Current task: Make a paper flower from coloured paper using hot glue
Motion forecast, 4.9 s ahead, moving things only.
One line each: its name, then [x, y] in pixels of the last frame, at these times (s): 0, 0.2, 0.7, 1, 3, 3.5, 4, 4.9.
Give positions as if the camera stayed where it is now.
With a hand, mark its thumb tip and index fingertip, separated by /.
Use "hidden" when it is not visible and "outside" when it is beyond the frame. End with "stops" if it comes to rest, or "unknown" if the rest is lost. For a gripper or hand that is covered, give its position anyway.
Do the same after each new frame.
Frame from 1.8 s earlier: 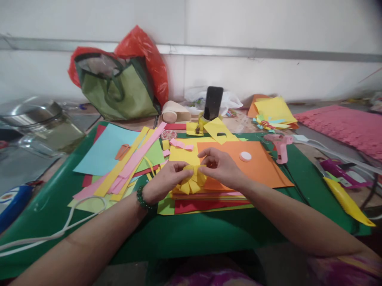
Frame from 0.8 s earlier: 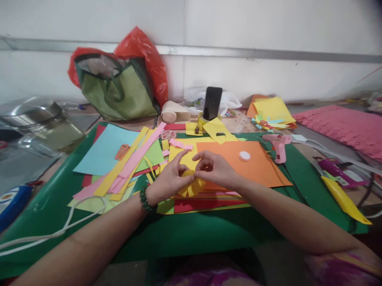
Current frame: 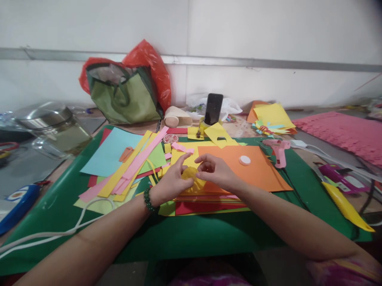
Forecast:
yellow paper flower: [193, 179] [194, 177] [193, 170] [189, 172] [192, 181] stops
pink hot glue gun: [278, 149] [278, 149] [278, 149] [278, 149] [300, 149] [221, 174] [215, 171] [261, 148]
left hand: [195, 182]/[193, 154] [195, 173]/[191, 153] [197, 165]/[189, 166] [198, 174]/[192, 168] [190, 181]/[192, 171] [190, 181]/[192, 170] stops
right hand: [197, 175]/[196, 164] [200, 172]/[198, 161] [199, 164]/[202, 154] [196, 169]/[198, 158] [274, 150]/[269, 147] [217, 186]/[207, 178] [213, 184]/[206, 182] unknown

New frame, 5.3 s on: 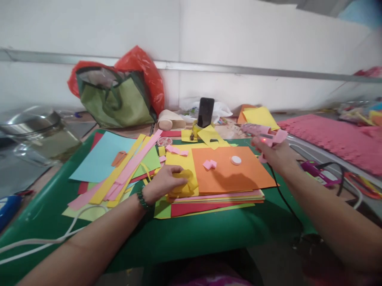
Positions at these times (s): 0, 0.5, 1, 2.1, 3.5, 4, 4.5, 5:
yellow paper flower: [185, 182] [185, 176] [199, 219] [196, 216] [197, 203] [194, 195] [195, 196] [195, 198]
pink hot glue gun: [266, 137] [266, 144] [266, 150] stops
left hand: [188, 182]/[186, 181] [188, 173]/[180, 172] [203, 223]/[197, 209] [202, 221]/[195, 206] [200, 203]/[194, 195] [198, 194]/[192, 188] [198, 195]/[190, 188] [197, 197]/[191, 190]

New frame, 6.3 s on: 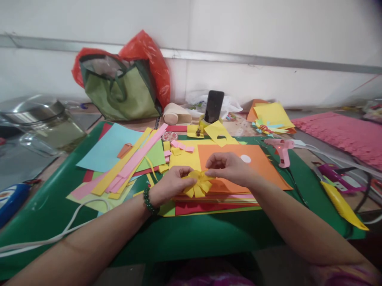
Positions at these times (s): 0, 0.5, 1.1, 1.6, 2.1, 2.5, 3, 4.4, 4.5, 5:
yellow paper flower: [198, 184] [197, 184] [197, 183] [197, 183] [197, 184] [196, 182] [196, 181] [194, 179] [195, 177] [194, 175]
left hand: [199, 182]/[198, 182] [200, 181]/[196, 183] [202, 179]/[197, 181] [202, 179]/[197, 181] [202, 179]/[197, 181] [202, 178]/[196, 180] [203, 178]/[198, 179] [201, 176]/[192, 180] [200, 174]/[192, 178] [201, 174]/[191, 177]
right hand: [204, 176]/[208, 171] [202, 175]/[205, 172] [204, 175]/[204, 171] [203, 175]/[203, 169] [204, 175]/[205, 166] [201, 170]/[204, 166] [200, 177]/[200, 168] [201, 170]/[199, 162] [201, 167]/[199, 161] [204, 158]/[200, 159]

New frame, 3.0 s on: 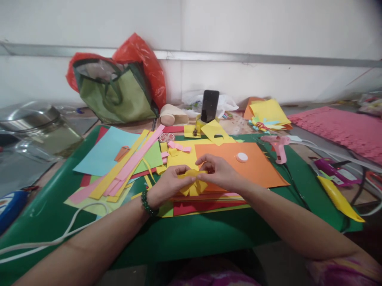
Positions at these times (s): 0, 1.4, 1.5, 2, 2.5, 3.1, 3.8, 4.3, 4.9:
yellow paper flower: [193, 181] [191, 179] [192, 178] [191, 175] [191, 173] [195, 168] [194, 167] [207, 165] [209, 169]
left hand: [199, 178]/[195, 179] [197, 176]/[189, 180] [196, 174]/[188, 178] [197, 174]/[187, 177] [197, 173]/[194, 170] [197, 173]/[194, 164] [196, 171]/[194, 163] [173, 153]/[169, 146] [175, 163]/[179, 157]
right hand: [197, 177]/[197, 168] [197, 170]/[195, 162] [197, 167]/[195, 161] [200, 158]/[197, 159] [199, 173]/[194, 158] [203, 169]/[197, 152] [199, 172]/[193, 154] [212, 163]/[211, 153] [274, 143]/[266, 138]

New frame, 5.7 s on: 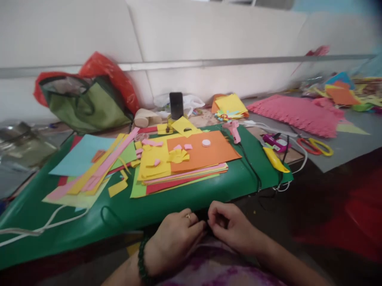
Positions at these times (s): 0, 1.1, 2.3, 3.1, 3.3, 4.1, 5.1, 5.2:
yellow paper flower: [178, 156] [178, 156] [178, 156] [177, 157] [176, 159] [171, 155] [133, 131] [134, 131]
small pink paper petal: [188, 147] [188, 147] [188, 147] [188, 147] hidden hidden [177, 147] [182, 154]
left hand: [204, 230]/[201, 236] [198, 234]/[201, 241] [181, 260]/[177, 268] [168, 151]/[166, 144] [171, 152]/[166, 143] [172, 158]/[173, 146] [137, 131]/[136, 128] [138, 132]/[137, 129]
right hand: [209, 224]/[212, 228] [191, 242]/[191, 213] [198, 218]/[192, 205] [188, 157]/[186, 152] [187, 154]/[186, 151] [175, 154]/[177, 149] [185, 137]/[187, 134] [186, 134]/[187, 133]

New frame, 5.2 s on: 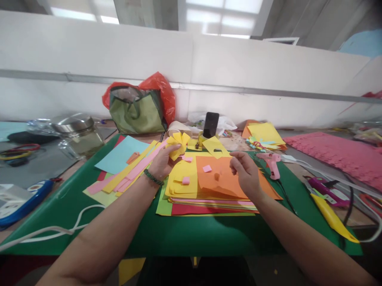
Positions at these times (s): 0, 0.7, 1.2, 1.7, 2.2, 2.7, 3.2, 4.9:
yellow paper flower: [178, 144] [200, 170] [152, 132] [197, 168] [186, 154] [173, 143] [196, 163] [189, 153]
small pink paper petal: [217, 176] [216, 182] [227, 180] [220, 178] [212, 175] [204, 172] stops
left hand: [182, 145]/[180, 142] [204, 176]/[208, 170] [157, 133]/[158, 126] [202, 176]/[207, 167] [187, 157]/[192, 152] [177, 145]/[177, 139] [202, 165]/[199, 163] [193, 154]/[192, 152]
right hand: [230, 159]/[229, 157] [209, 145]/[208, 154] [229, 150]/[233, 158] [217, 132]/[209, 155] [236, 146]/[236, 143] [232, 161]/[228, 156] [245, 174]/[251, 180] [236, 164]/[244, 173]

